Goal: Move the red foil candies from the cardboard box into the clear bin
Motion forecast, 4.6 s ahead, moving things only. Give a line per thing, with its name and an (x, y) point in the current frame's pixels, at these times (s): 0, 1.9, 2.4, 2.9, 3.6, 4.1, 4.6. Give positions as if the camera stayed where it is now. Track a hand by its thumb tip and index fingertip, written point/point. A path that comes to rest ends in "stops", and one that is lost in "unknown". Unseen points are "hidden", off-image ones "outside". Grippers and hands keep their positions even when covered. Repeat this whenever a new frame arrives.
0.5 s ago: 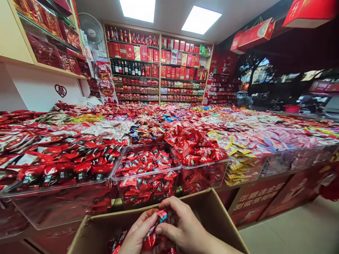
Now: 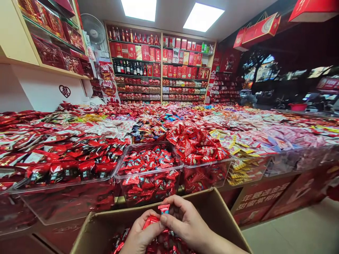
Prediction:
red foil candy: hidden hidden (164, 219) (159, 207) (154, 144) hidden hidden
small bunch of red foil candies: (151, 222) hidden (153, 229) (149, 222) (146, 225) (144, 229) (148, 221)
left hand: (167, 219)/(161, 223) (157, 214)/(159, 218) (164, 213)/(164, 212) (154, 204)/(153, 204) (146, 202)/(152, 209) (149, 204)/(151, 212) (162, 220)/(158, 208)
right hand: (162, 217)/(162, 208) (144, 239)/(146, 230) (169, 230)/(161, 213) (165, 207)/(168, 211) (149, 161)/(149, 161) (135, 149)/(136, 145) (164, 237)/(154, 225)

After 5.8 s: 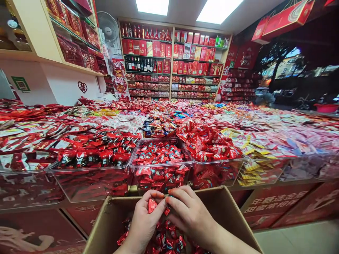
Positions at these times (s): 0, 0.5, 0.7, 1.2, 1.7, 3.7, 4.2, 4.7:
red foil candy: (175, 178) (174, 161) hidden hidden hidden hidden hidden hidden
red foil candy: hidden hidden (152, 206) (166, 209) (174, 208) (161, 181) hidden hidden
left hand: (167, 198)/(164, 198) (148, 191)/(154, 194) (153, 202)/(160, 194) (173, 213)/(167, 201) (175, 212)/(173, 198) unknown
right hand: (171, 213)/(166, 200) (165, 162)/(165, 161) (160, 141)/(161, 140) (186, 155)/(187, 138) (184, 203)/(180, 188) (159, 186)/(160, 178) (160, 150)/(147, 152) (173, 203)/(166, 196)

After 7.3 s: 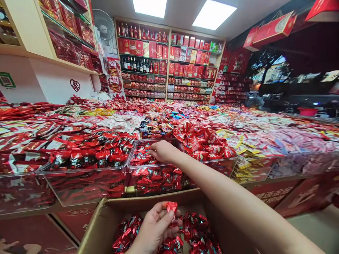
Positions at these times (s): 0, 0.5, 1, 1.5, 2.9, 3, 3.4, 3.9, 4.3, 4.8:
red foil candy: (172, 209) (177, 208) (182, 207) (177, 202) hidden hidden hidden hidden hidden hidden
handful of red foil candies: hidden hidden hidden hidden hidden hidden hidden (166, 234) (167, 219) (170, 220)
left hand: (174, 212)/(174, 207) (182, 217)/(177, 208) (175, 207)/(174, 205) (176, 210)/(173, 197) unknown
right hand: (149, 151)/(153, 154) (181, 217)/(175, 208) (186, 202)/(186, 198) (186, 203)/(184, 191) outside/(165, 246) outside/(170, 243) outside unknown

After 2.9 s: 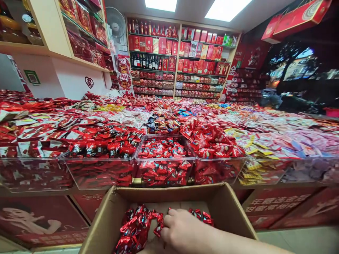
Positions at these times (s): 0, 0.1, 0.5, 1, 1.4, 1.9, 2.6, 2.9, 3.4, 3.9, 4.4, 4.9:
handful of red foil candies: hidden hidden hidden (169, 223) (170, 209) (174, 211) (172, 206) (172, 207) (171, 208) (169, 207) (167, 199) (169, 203)
red foil candy: hidden hidden hidden hidden hidden (183, 194) (178, 195) (180, 189) (151, 141) hidden hidden hidden
right hand: (170, 244)/(168, 234) outside/(172, 233) (179, 253)/(175, 250) unknown

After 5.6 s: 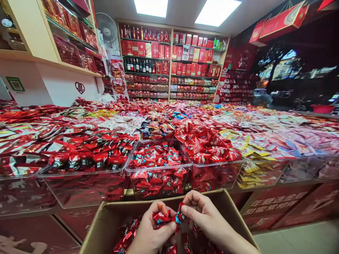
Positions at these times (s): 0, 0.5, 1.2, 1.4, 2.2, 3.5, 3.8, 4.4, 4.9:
handful of red foil candies: (162, 219) (162, 220) (162, 221) (162, 221) (160, 221) (156, 223) (160, 221) (166, 226) (165, 226)
red foil candy: (180, 214) (180, 214) (181, 214) (181, 214) (179, 212) (160, 149) hidden hidden hidden
left hand: (177, 221)/(167, 218) (178, 221)/(165, 218) (178, 220)/(166, 218) (178, 221)/(166, 218) (175, 215)/(161, 215) (162, 207)/(157, 207) (163, 206)/(163, 204) (169, 205)/(172, 209) (168, 205)/(170, 206)
right hand: (181, 205)/(186, 207) (180, 210)/(182, 211) (182, 210)/(184, 213) (182, 211)/(184, 214) (182, 205)/(184, 212) (160, 151)/(164, 153) (160, 184)/(162, 188) (177, 200)/(178, 202) (176, 212)/(174, 206)

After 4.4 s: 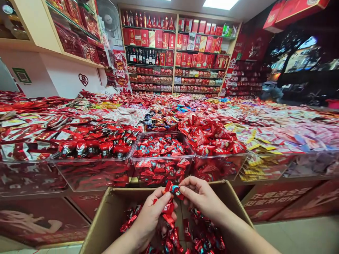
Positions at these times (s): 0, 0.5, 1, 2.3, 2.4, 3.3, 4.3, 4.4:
handful of red foil candies: (168, 210) (167, 210) (164, 209) (165, 207) (167, 208) (167, 213) (161, 207) (161, 207)
red foil candy: (174, 190) (170, 192) (170, 148) hidden hidden hidden hidden hidden
left hand: (171, 191)/(174, 196) (170, 191)/(172, 193) (160, 186)/(169, 193) (167, 190)/(170, 187) (169, 191)/(173, 189) (173, 195)/(175, 197) (165, 190)/(168, 194) (165, 190)/(168, 195)
right hand: (179, 187)/(180, 190) (178, 198)/(175, 193) (170, 150)/(168, 151) (178, 200)/(178, 198) (179, 202)/(179, 200) (180, 200)/(180, 197) (179, 146)/(177, 148) unknown

